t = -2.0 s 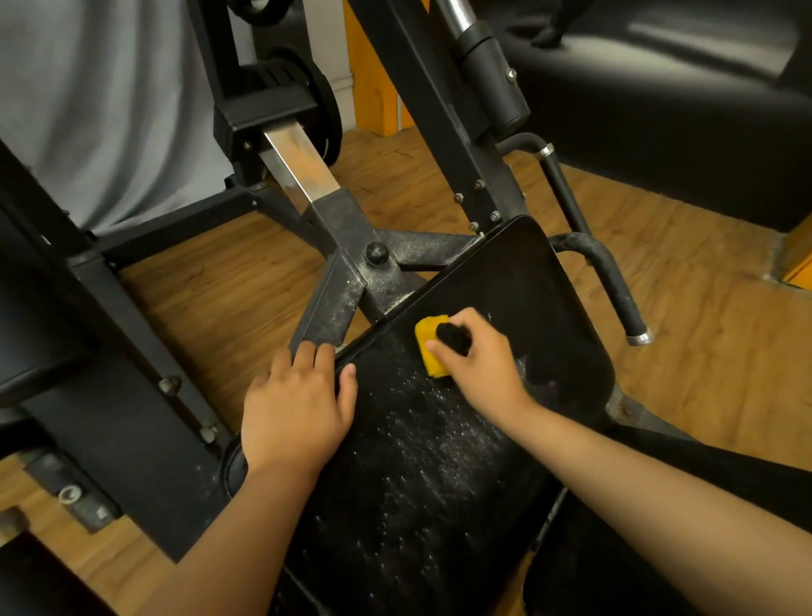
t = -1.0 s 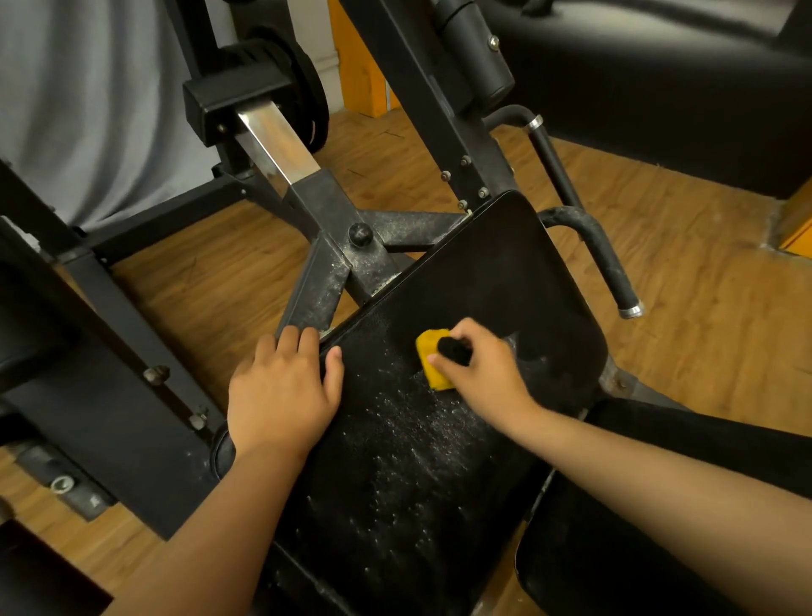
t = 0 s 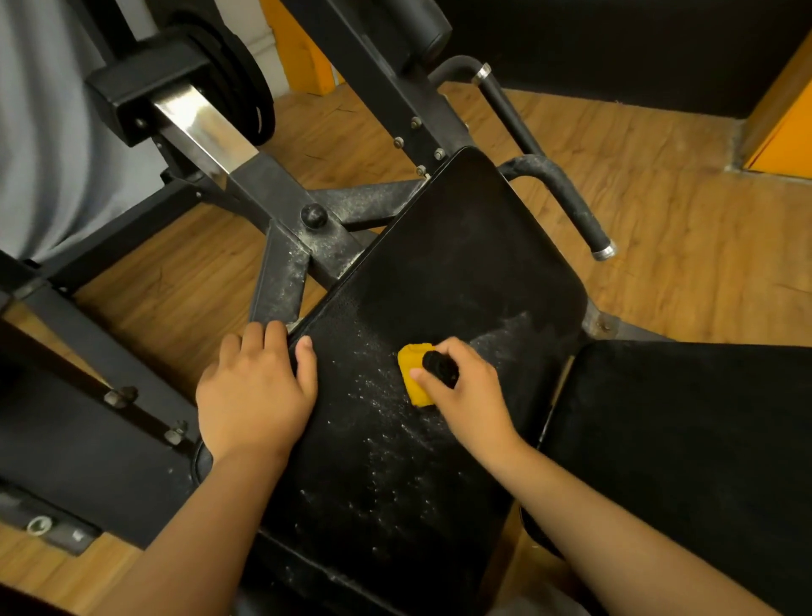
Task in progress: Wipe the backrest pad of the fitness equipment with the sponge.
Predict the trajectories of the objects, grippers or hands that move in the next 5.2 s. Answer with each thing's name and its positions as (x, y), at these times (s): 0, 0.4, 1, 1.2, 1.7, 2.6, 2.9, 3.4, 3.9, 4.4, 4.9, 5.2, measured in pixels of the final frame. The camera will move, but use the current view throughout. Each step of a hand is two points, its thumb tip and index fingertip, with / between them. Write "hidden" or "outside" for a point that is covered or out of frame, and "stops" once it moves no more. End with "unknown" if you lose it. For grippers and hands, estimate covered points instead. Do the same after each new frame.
yellow and black sponge: (422, 372) (531, 329) (553, 335) (562, 331) (576, 327) (528, 366) (476, 426) (518, 356) (477, 378) (395, 409) (434, 316) (354, 417)
right hand: (412, 373)/(428, 372) (526, 321)/(536, 325) (546, 326)/(559, 325) (560, 325)/(572, 320) (573, 325)/(587, 318) (519, 362)/(540, 360) (464, 425)/(485, 421) (512, 348)/(524, 346) (470, 374)/(481, 358) (384, 411)/(396, 390) (424, 312)/(434, 302) (339, 422)/(353, 404)

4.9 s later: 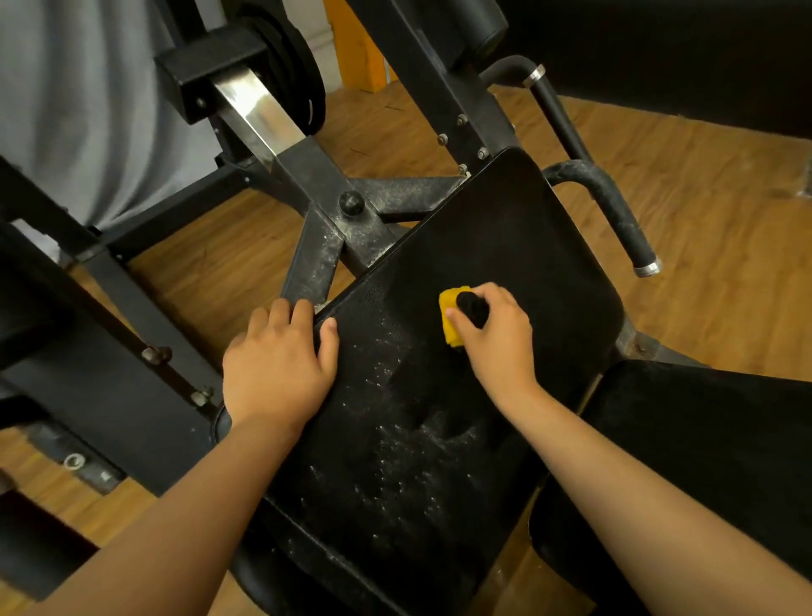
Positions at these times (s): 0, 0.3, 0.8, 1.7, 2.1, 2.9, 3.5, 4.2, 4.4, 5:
yellow and black sponge: (459, 314) (369, 402) (410, 317) (320, 343) (370, 296) (249, 429) (217, 434) (308, 510) (346, 535) (392, 528)
left hand: (328, 319)/(302, 330) (319, 326)/(305, 326) (229, 432)/(202, 404) (226, 430)/(211, 417) (223, 431)/(205, 416) (224, 436)/(207, 417) (209, 509)/(224, 476) (214, 500)/(238, 485) (219, 498)/(236, 490) (263, 480)/(236, 479)
right hand: (449, 308)/(461, 300) (354, 406)/(369, 390) (397, 312)/(412, 297) (308, 337)/(322, 316) (352, 293)/(369, 275) (228, 434)/(243, 407) (199, 440)/(217, 419) (295, 527)/(317, 517) (331, 537)/(354, 533) (377, 521)/(402, 519)

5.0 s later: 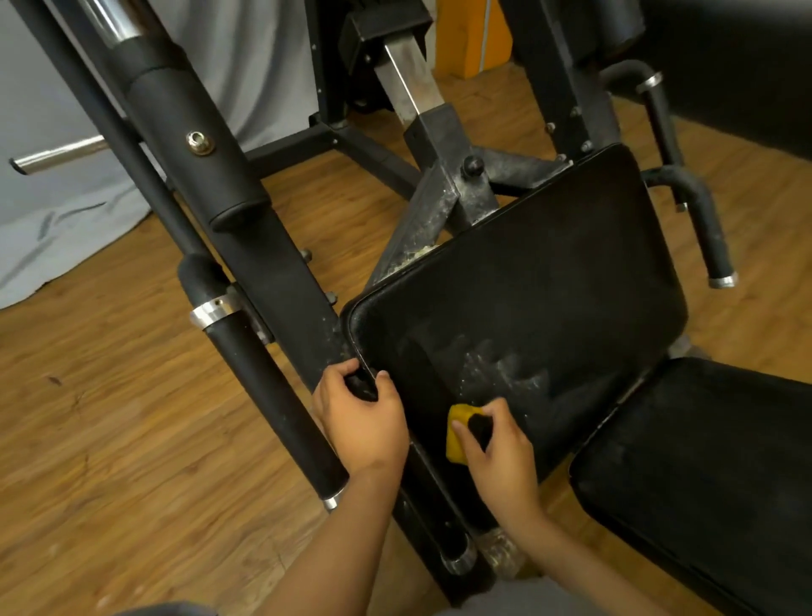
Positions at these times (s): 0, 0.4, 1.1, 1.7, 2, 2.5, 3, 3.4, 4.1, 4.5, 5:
yellow and black sponge: (466, 432) (405, 325) (424, 403) (459, 426) (548, 384) (500, 441) (512, 486) (444, 436) (432, 432) (508, 512) (519, 481)
right hand: (453, 425)/(475, 426) (392, 316)/(417, 316) (410, 408)/(427, 396) (443, 424)/(463, 421) (542, 374)/(559, 383) (491, 434)/(507, 439) (506, 479)/(520, 490) (435, 431)/(460, 432) (422, 426)/(447, 421) (497, 507)/(518, 510) (515, 472)/(526, 481)

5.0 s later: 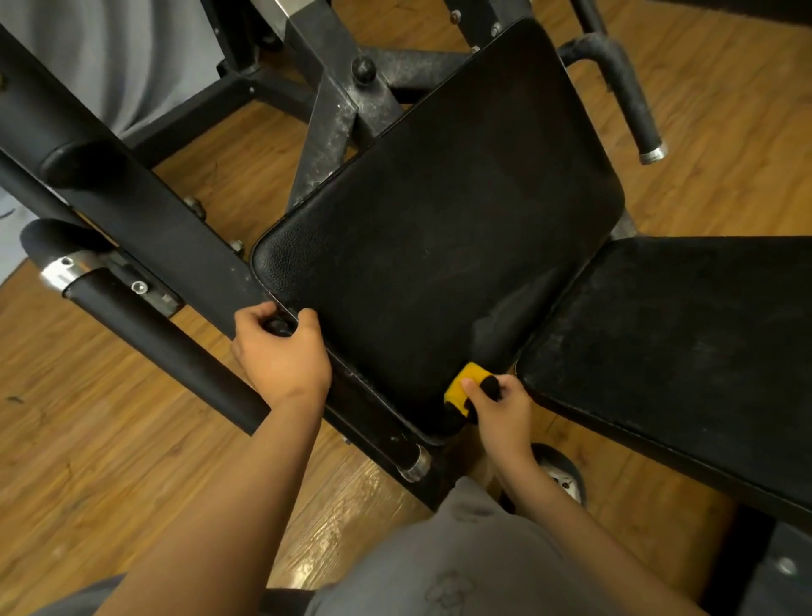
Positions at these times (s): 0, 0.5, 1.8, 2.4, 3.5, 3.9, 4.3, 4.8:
yellow and black sponge: (471, 389) (484, 400) (460, 345) (506, 311) (488, 342) (440, 328) (370, 305) (431, 309)
left hand: (301, 307)/(276, 305) (300, 307)/(274, 305) (299, 306)/(273, 302) (299, 307)/(271, 301) (299, 302)/(272, 302) (330, 309)/(276, 300) (410, 347)/(378, 271) (400, 298)/(410, 267)
right hand: (465, 382)/(478, 387) (483, 389)/(489, 399) (453, 338)/(467, 332) (502, 305)/(517, 299) (484, 333)/(501, 328) (436, 325)/(452, 319) (411, 275)/(393, 296) (464, 293)/(461, 278)

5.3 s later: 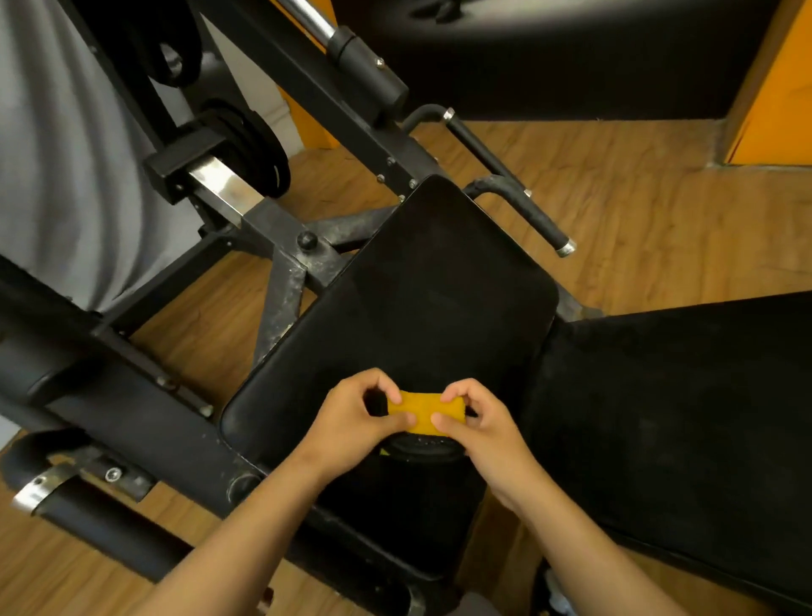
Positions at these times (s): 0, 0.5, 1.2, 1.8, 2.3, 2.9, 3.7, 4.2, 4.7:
yellow and black sponge: (426, 418) (420, 430) (466, 500) (472, 524) (454, 562) (485, 467) (498, 419) (517, 371) (530, 344)
left hand: (415, 421)/(399, 406) (386, 451)/(421, 429) (437, 507)/(485, 503) (446, 513)/(482, 519) (425, 553)/(463, 567) (458, 474)/(491, 468) (486, 422)/(514, 417) (512, 371)/(535, 364) (521, 349)/(542, 333)
right hand: (427, 416)/(438, 405) (431, 431)/(427, 408) (548, 471)/(550, 421) (546, 469)/(549, 421) (541, 467)/(545, 418) (535, 435)/(527, 399) (533, 418)/(528, 389) (536, 409)/(527, 386) (535, 410)/(525, 381)

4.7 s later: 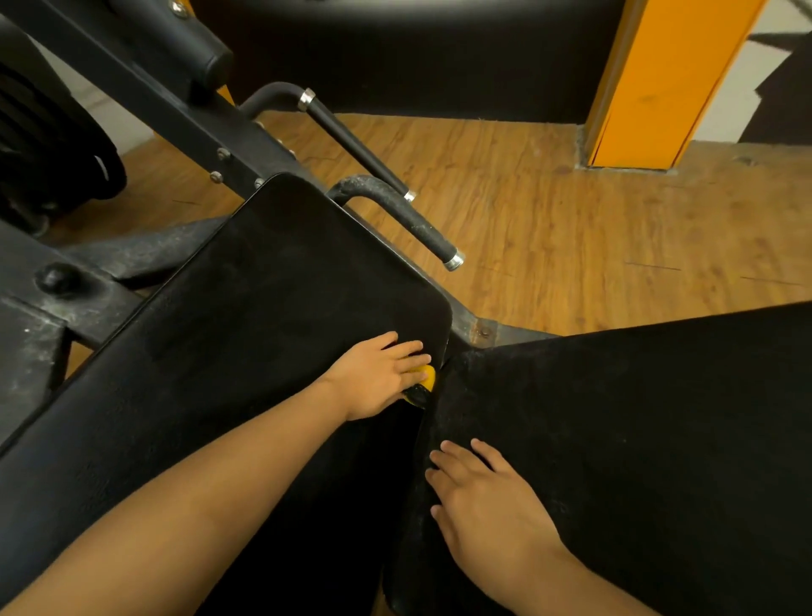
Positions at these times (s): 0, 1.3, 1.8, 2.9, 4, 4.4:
yellow and black sponge: (421, 382) (438, 350) (390, 450) outside (271, 593) (349, 435)
left hand: (410, 392)/(434, 366) (405, 358)/(448, 345) (363, 467)/(402, 451) outside outside outside
right hand: (426, 492)/(414, 445) (428, 493)/(418, 446) (429, 495)/(420, 451) outside (251, 597)/(269, 560) (345, 432)/(365, 394)

